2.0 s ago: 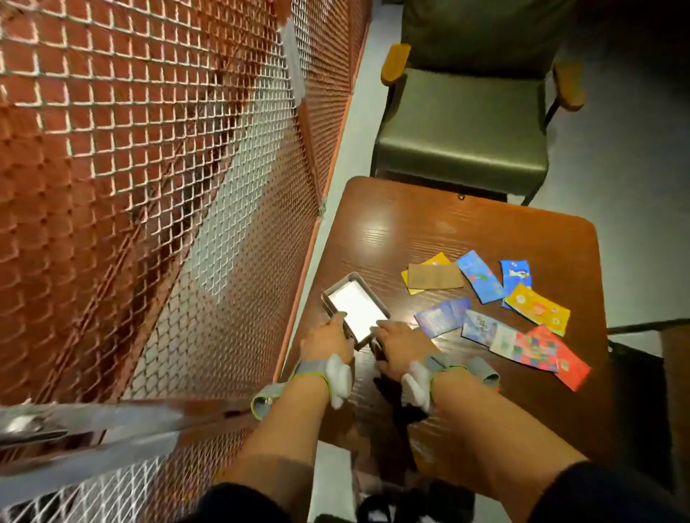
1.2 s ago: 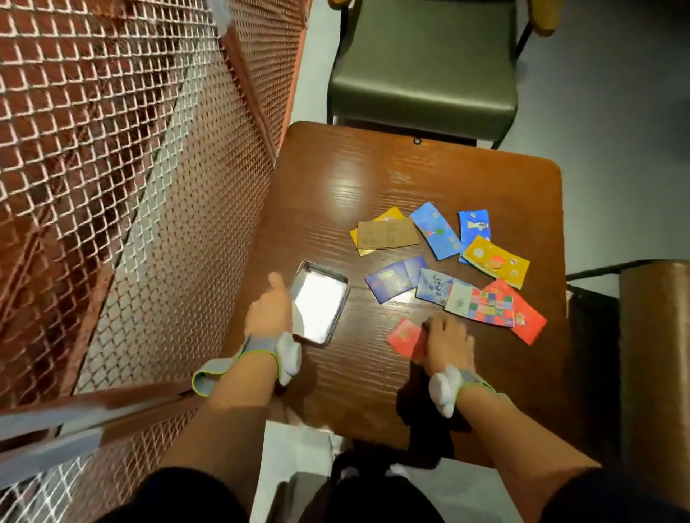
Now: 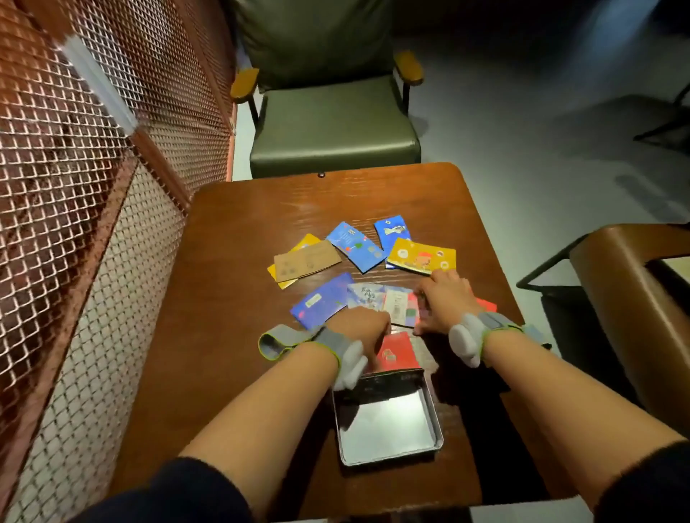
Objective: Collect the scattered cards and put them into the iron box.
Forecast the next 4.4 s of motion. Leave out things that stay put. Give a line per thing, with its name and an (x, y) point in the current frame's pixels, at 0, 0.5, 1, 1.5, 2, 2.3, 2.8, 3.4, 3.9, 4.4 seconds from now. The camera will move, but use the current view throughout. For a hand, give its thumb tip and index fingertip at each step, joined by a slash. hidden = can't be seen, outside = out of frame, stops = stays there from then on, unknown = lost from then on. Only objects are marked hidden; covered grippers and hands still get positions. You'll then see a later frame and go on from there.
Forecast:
iron box: (386, 417) (386, 417) (386, 417) (386, 417) (386, 417) (393, 410) (386, 347) stops
red card: (392, 353) (402, 309) (364, 303) (403, 500) hidden hidden hidden hidden hidden hidden
red card: (485, 306) (434, 299) hidden hidden hidden hidden hidden hidden hidden hidden
multicolored checkered card: (408, 308) (425, 330) (447, 308) (415, 342) (370, 373) (385, 342) stops
purple-blue card: (322, 301) (322, 301) (322, 301) (322, 301) (322, 301) (322, 301) (322, 301) (338, 293) (353, 293) (369, 277)
dark blue card with white figure: (392, 233) (392, 233) (392, 233) (392, 233) (392, 233) (392, 233) (392, 233) (392, 233) (392, 233) (390, 254)
yellow patterned card: (423, 257) (423, 257) (423, 257) (423, 257) (423, 257) (423, 257) (423, 257) (407, 255) (405, 251) (392, 228)
left hand: (373, 361)/(379, 332) (391, 322)/(389, 292) (336, 293)/(345, 256) (373, 422)/(380, 440) (347, 431)/(323, 361) (390, 456)/(372, 359) (386, 388)/(369, 295) (334, 312)/(319, 281) (343, 299)/(337, 293) (348, 287)/(359, 258)
right hand: (410, 330)/(413, 290) (432, 337)/(457, 299) (468, 330)/(464, 310) (429, 398)/(431, 363) (384, 418)/(379, 379) (395, 422)/(406, 351) (391, 347)/(401, 298) (396, 281)/(401, 258) (409, 271)/(414, 251) (380, 247)/(404, 243)

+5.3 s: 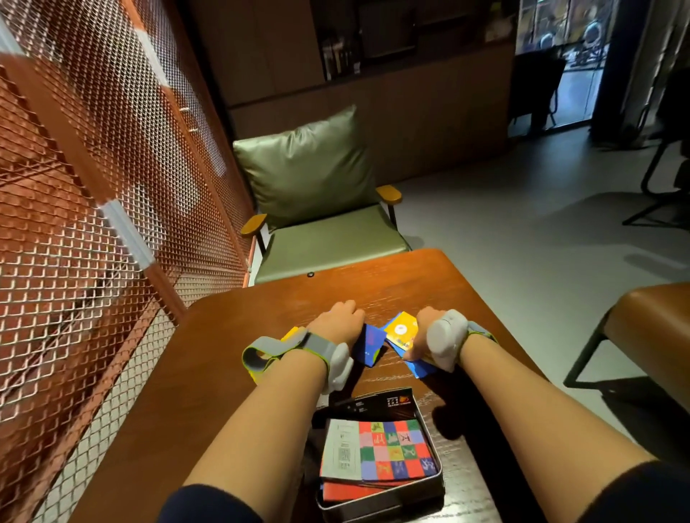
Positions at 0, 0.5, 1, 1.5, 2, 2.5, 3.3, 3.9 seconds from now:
purple-blue card: (371, 344) (369, 342) (381, 341) (381, 358) (236, 346) (235, 351) (248, 325) (312, 379)
light blue card: hidden hidden hidden hidden (255, 330) (250, 337) (268, 307) hidden
dark blue card with white figure: (414, 362) (416, 363) (419, 365) (408, 356) (341, 359) (281, 361) (324, 348) (372, 446)
yellow patterned card: (402, 330) (403, 331) (406, 323) (414, 339) (302, 325) (281, 338) (317, 355) (359, 375)
left hand: (348, 333)/(357, 314) (339, 325)/(345, 319) (366, 357)/(372, 319) (361, 349)/(362, 334) (254, 365)/(228, 352) (253, 367)/(248, 367) (280, 342)/(258, 340) (332, 412)/(338, 409)
right hand: (409, 352)/(418, 329) (401, 353)/(422, 337) (398, 351)/(423, 330) (409, 381)/(418, 365) (318, 339)/(309, 321) (307, 356)/(284, 340) (339, 342)/(320, 336) (366, 446)/(367, 376)

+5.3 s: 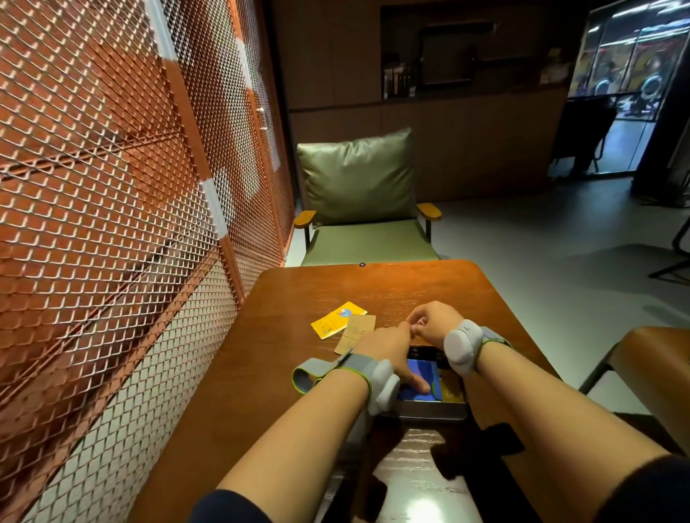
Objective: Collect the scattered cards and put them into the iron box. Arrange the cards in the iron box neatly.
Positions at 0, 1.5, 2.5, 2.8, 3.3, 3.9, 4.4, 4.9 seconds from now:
iron box: (429, 393) (429, 393) (429, 393) (429, 393) (421, 402) (433, 401) (428, 413) (419, 464)
purple-blue card: (420, 381) (411, 395) (411, 395) (411, 395) hidden hidden hidden hidden
yellow card with blue emblem: (337, 319) (349, 297) (391, 345) (387, 354) (401, 340) (431, 329) (413, 350) (387, 401)
brown card: (356, 333) (395, 302) (422, 368) (409, 367) (411, 359) (438, 359) (422, 367) (399, 407)
left hand: (428, 388)/(408, 337) (334, 313)/(334, 309) (408, 355)/(381, 358) (402, 385)/(392, 365) (403, 382)/(393, 350) (439, 342)/(444, 350) (426, 365)/(416, 369) (405, 432)/(390, 394)
right hand: (412, 325)/(406, 324) (398, 299)/(395, 305) (414, 350)/(405, 337) (418, 385)/(407, 343) (417, 389)/(428, 349) (437, 387)/(425, 359) (423, 400)/(417, 364) (408, 449)/(392, 400)

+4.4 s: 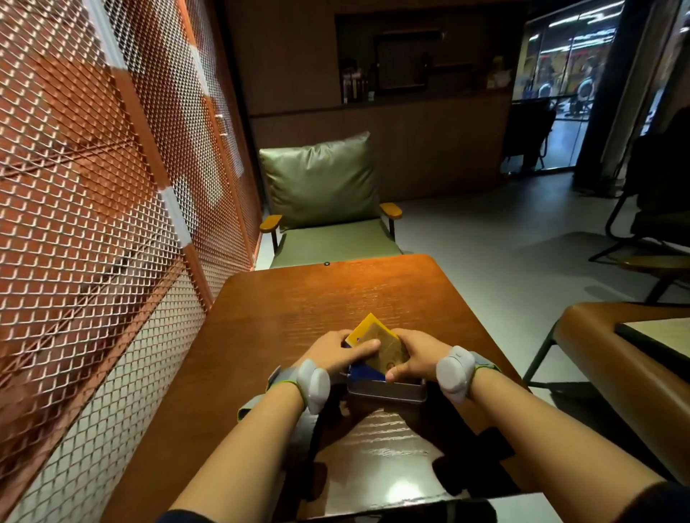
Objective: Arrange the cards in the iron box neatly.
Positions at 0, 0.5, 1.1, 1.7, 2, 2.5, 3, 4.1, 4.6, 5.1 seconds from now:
iron box: (386, 386) (368, 436) stops
yellow card with blue emblem: (365, 329) (336, 387) (331, 411) (360, 448) stops
brown card: (381, 347) (360, 383) (364, 399) (378, 358) (404, 332) (383, 336) (381, 359) (370, 363) hidden hidden
left hand: (383, 345)/(376, 350) (365, 404)/(352, 374) (351, 377)/(347, 368) (335, 331)/(351, 361) (366, 356)/(357, 351) (351, 349)/(344, 336) (354, 353)/(358, 354) (364, 367)/(360, 375) (355, 370)/(345, 381) (350, 383)/(361, 373)
right hand: (383, 376)/(378, 346) (368, 419)/(355, 379) (375, 416)/(373, 368) (391, 358)/(385, 353) (403, 346)/(416, 322) (404, 331)/(401, 325) (390, 344)/(387, 333) (379, 366)/(378, 365) (391, 381)/(387, 384) (397, 381)/(394, 385)

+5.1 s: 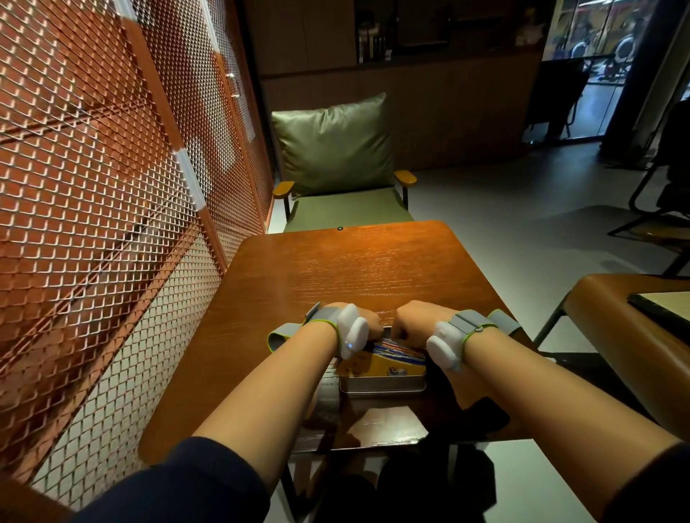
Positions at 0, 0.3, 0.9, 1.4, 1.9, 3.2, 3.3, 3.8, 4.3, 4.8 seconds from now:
left hand: (361, 341)/(372, 331) (375, 328)/(371, 339) (367, 325)/(367, 330) (332, 327)/(340, 324) (340, 344)/(343, 344) (353, 330)/(357, 330) (355, 332)/(354, 332) (357, 330)/(354, 330) (359, 332)/(355, 319) (349, 334)/(349, 331)
right hand: (406, 339)/(404, 343) (406, 336)/(395, 339) (393, 331)/(388, 332) (403, 336)/(395, 337) (401, 340)/(391, 339) (382, 333)/(369, 320) (382, 335)/(370, 322) (386, 343)/(378, 344) (379, 331)/(376, 328) (379, 333)/(377, 321)

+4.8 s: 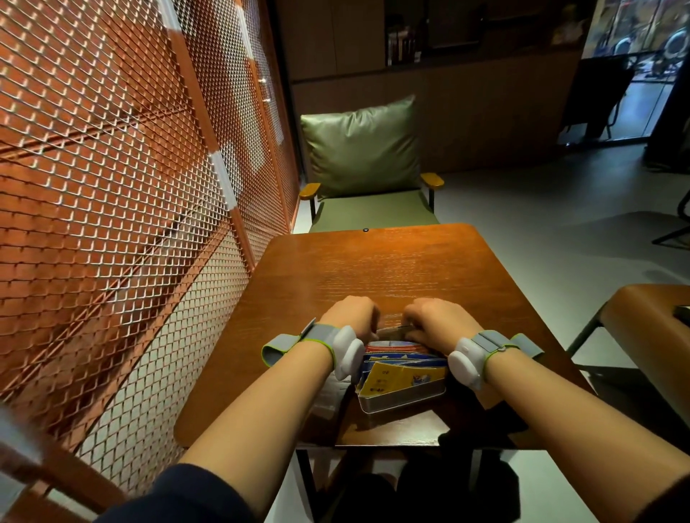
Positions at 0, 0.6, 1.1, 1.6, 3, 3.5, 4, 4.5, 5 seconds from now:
left hand: (373, 334)/(373, 331) (372, 336)/(375, 337) (401, 336)/(367, 347) (398, 343)/(394, 348) (382, 355)/(391, 335) (367, 324)/(373, 328) (380, 323)/(378, 317) (382, 323)/(385, 348) (374, 344)/(371, 354)
right hand: (404, 333)/(401, 322) (402, 339)/(396, 342) (411, 345)/(404, 345) (409, 344)/(404, 346) (414, 338)/(410, 338) (416, 327)/(412, 325) (413, 331)/(416, 329) (394, 346)/(395, 347) (400, 331)/(397, 330)

